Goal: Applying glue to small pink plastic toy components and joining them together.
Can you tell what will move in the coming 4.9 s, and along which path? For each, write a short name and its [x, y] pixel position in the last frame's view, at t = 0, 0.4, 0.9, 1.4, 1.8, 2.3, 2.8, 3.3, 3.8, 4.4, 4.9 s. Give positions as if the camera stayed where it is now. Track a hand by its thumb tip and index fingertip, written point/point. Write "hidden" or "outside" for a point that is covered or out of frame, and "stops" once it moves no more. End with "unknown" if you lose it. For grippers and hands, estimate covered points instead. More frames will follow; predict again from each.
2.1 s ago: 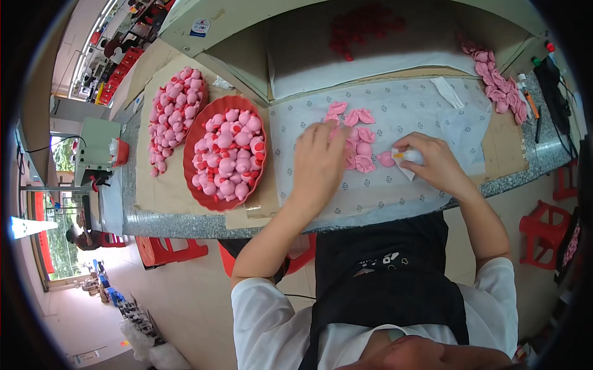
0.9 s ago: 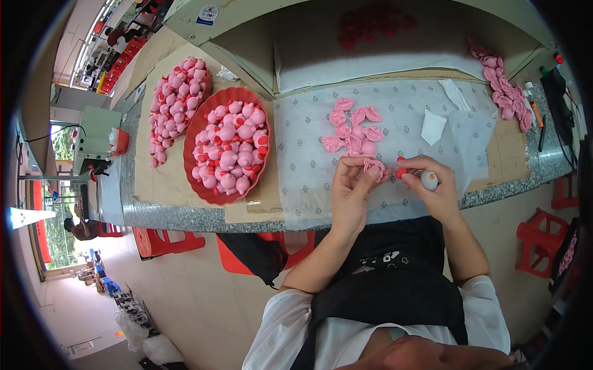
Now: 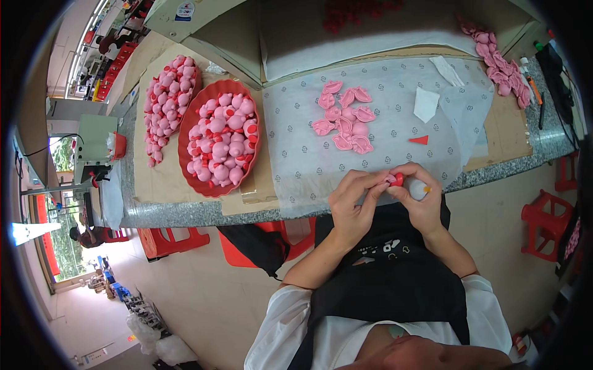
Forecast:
white glue bottle with orange nozzle: [418, 190] [425, 180] [420, 183] [468, 186] [435, 223] [432, 223] [429, 223] [433, 222] [435, 221] [438, 218] [443, 211]
red toy feet piece: [397, 179] [405, 177] [401, 187] [383, 190] [388, 196] [389, 197] [389, 197] [394, 199] stops
left hand: [383, 183]/[383, 172] [389, 180]/[391, 166] [390, 204]/[388, 168] [364, 182]/[385, 157] [371, 187]/[395, 164] unknown
right hand: [390, 187]/[394, 172] [396, 184]/[400, 175] [402, 191]/[400, 178] [465, 204]/[478, 170] [410, 241]/[447, 214] [406, 239]/[440, 214] [404, 240]/[438, 215] [409, 234]/[441, 213] [410, 232]/[442, 212] [417, 225]/[444, 209] [417, 220]/[451, 198]

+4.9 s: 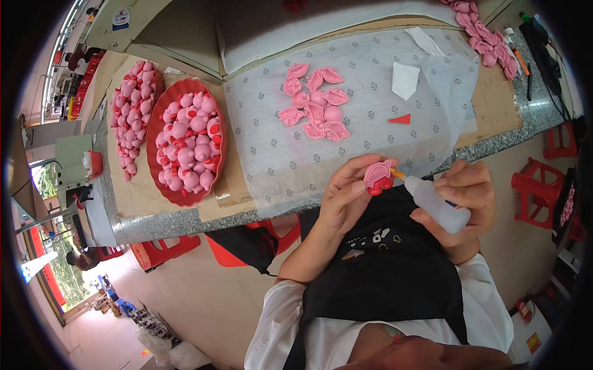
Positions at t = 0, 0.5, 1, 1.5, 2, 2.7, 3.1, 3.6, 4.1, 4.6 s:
white glue bottle with orange nozzle: [435, 204] [445, 197] [438, 196] [431, 202] [430, 208] [434, 205] [430, 218] [424, 219] [421, 217] [414, 212]
pink toy half shell: [377, 173] [374, 169] [373, 170] [372, 167] [370, 166] [367, 164] [369, 164] [370, 166] hidden hidden
left hand: [361, 188]/[375, 153] [360, 184]/[370, 147] [360, 185]/[369, 148] [359, 185]/[365, 146] unknown
right hand: [407, 214]/[445, 191] [414, 211]/[456, 185] [407, 208]/[450, 184] [403, 214]/[440, 190] [400, 222]/[437, 198] [402, 221]/[441, 195] [400, 235]/[438, 210] [397, 237]/[435, 210] [393, 235]/[430, 208] [388, 230]/[423, 204]

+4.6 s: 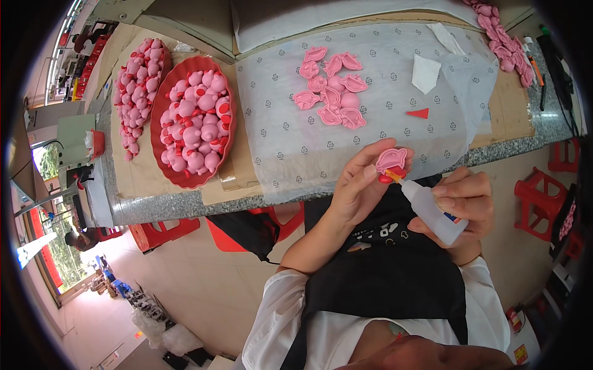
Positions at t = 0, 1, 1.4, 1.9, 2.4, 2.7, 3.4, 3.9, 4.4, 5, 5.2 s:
white glue bottle with orange nozzle: [433, 211] [517, 83] [516, 112] [455, 178] [453, 174] [454, 180] [437, 167] [443, 174] [446, 207] [431, 208] [426, 202]
pink toy half shell: hidden [377, 145] [385, 144] [409, 159] [413, 171] [419, 179] [411, 175] [413, 173] [417, 190] [403, 189] [400, 184]
red toy feet piece: hidden [379, 159] [386, 160] [403, 173] [410, 188] [411, 189] [413, 190] [405, 185] hidden hidden hidden
pink toy half shell: hidden [509, 78] [505, 103] [419, 168] [420, 175] [424, 181] [414, 174] [417, 173] [419, 192] [404, 190] [401, 185]
right hand: [403, 227]/[444, 204] [508, 84]/[515, 74] [508, 111]/[514, 101] [416, 187]/[425, 157] [419, 195]/[426, 150] [424, 204]/[420, 169] [427, 177]/[406, 169] [418, 186]/[407, 165] [407, 210]/[424, 183] [393, 207]/[410, 177] [389, 200]/[407, 174]

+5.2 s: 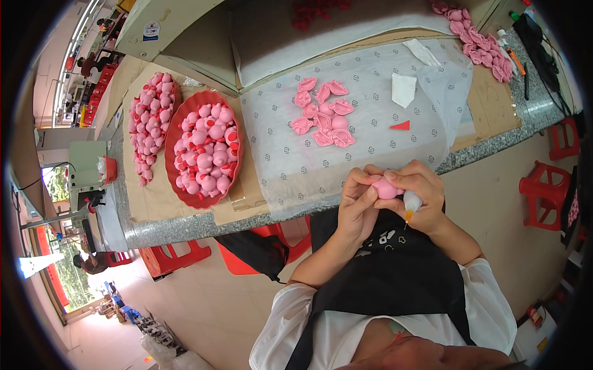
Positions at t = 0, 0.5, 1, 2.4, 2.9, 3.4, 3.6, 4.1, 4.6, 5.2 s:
white glue bottle with orange nozzle: [411, 201] [424, 192] [428, 193] [389, 146] [437, 144] [441, 149] [435, 151] [428, 143] [432, 173] [394, 192]
white folded tissue: [403, 90] [403, 90] [403, 90] [351, 158] [392, 139] [406, 142] [396, 146] [390, 150] [383, 153] [364, 163]
pink toy half shell: [385, 188] [382, 188] [386, 186] [363, 176] [354, 170] [359, 172] [359, 171] [372, 177] [368, 171] [364, 164]
red toy feet piece: hidden hidden hidden [368, 186] [359, 181] [366, 183] [366, 182] [384, 186] [359, 180] [361, 176]
pink toy half shell: [386, 189] [383, 189] [387, 186] [364, 175] [354, 169] [359, 171] [359, 170] [373, 176] [369, 171] [365, 164]
left hand: [372, 189]/[372, 182] [367, 194]/[368, 183] [396, 204]/[378, 169] [349, 181]/[369, 161] [336, 176]/[364, 161] [345, 177]/[369, 160] [346, 178]/[367, 161] [374, 190]/[373, 163] [384, 174]/[366, 161] [364, 171]/[356, 152]
right hand: [377, 203]/[390, 178] [392, 203]/[399, 188] [393, 197]/[401, 186] [368, 159]/[374, 155] [408, 147]/[412, 146] [412, 143]/[417, 141] [405, 149]/[411, 143] [397, 150]/[406, 143] [399, 163]/[412, 156] [369, 181]/[376, 178]

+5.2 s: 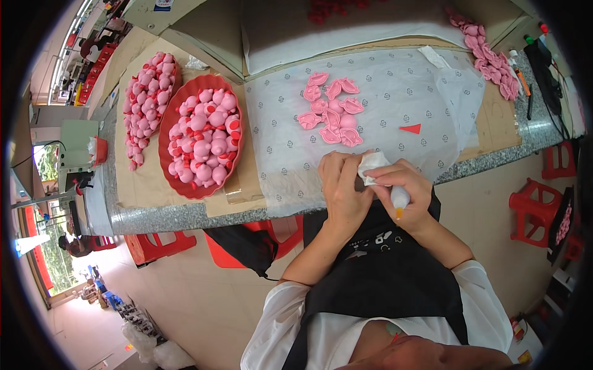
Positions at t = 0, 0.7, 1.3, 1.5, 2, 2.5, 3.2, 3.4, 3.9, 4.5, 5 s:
white glue bottle with orange nozzle: [399, 197] [418, 140] [413, 179] [419, 158] [416, 152] [406, 158] [419, 139] [433, 133] [406, 157] [410, 142] [419, 162]
white folded tissue: [372, 166] [428, 108] [428, 108] [428, 108] [428, 108] [428, 108] [428, 108] [422, 108] [375, 153] [426, 116] [426, 116]
small red triangular scraper: [411, 129] [398, 148] [383, 168] [391, 144] [391, 135] [391, 135] [391, 135] [391, 135] [391, 137] [392, 140] [384, 153]
left hand: [367, 173]/[363, 153] [345, 153]/[368, 144] [354, 152]/[374, 146] [352, 151]/[375, 147] [350, 150]/[374, 147] [353, 150]/[378, 148] [359, 154]/[377, 148] [359, 156]/[373, 149] [363, 158]/[371, 146] [359, 159]/[370, 143] [349, 157]/[365, 147]
right hand: [374, 185]/[383, 182] [413, 141]/[412, 126] [392, 168]/[395, 163] [397, 154]/[400, 148] [396, 152]/[401, 138] [383, 165]/[379, 154] [395, 146]/[394, 136] [420, 127]/[422, 115] [382, 159]/[388, 155] [402, 143]/[405, 127] [394, 160]/[397, 155]

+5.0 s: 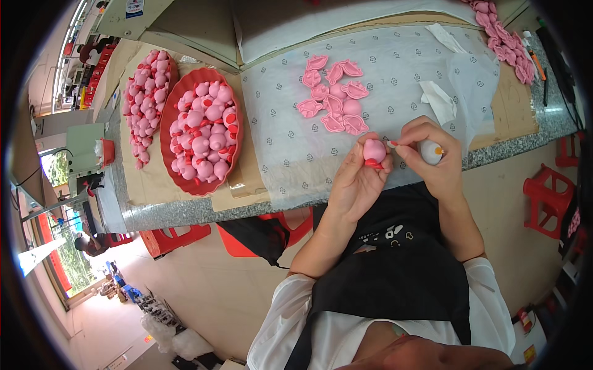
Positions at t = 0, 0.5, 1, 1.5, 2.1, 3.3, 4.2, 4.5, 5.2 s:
white glue bottle with orange nozzle: [431, 152] [426, 166] [415, 170] [410, 164] [425, 153] [415, 127] [413, 153] [408, 117] [439, 107]
pink toy half shell: [373, 151] [374, 152] [377, 147] [381, 148] [387, 151] [383, 161] [373, 157] [350, 152] [374, 146]
red toy feet piece: [372, 164] [374, 165] [375, 161] [382, 162] [386, 163] [380, 176] [370, 172] [368, 166] [364, 155]
pink toy half shell: [375, 150] [376, 151] [378, 146] [381, 146] [390, 150] [384, 160] [374, 157] [352, 151] [376, 146]
small red triangular scraper: [392, 143] [388, 154] [381, 156] [379, 149] [388, 139] [416, 105] [416, 105] [418, 103] [424, 97]
left hand: [355, 146]/[372, 135] [355, 145]/[376, 134] [354, 142]/[373, 131] [363, 142]/[381, 131] [370, 145]/[386, 132] [362, 154]/[379, 146] [352, 151]/[369, 142] [346, 148]/[351, 136] [387, 155]/[380, 132]
right hand: [404, 149]/[406, 144] [397, 155]/[402, 150] [390, 154]/[394, 148] [395, 147]/[396, 140] [399, 147]/[399, 139] [388, 143]/[390, 141] [390, 166]/[381, 147] [404, 126]/[407, 104] [436, 103]/[426, 91]

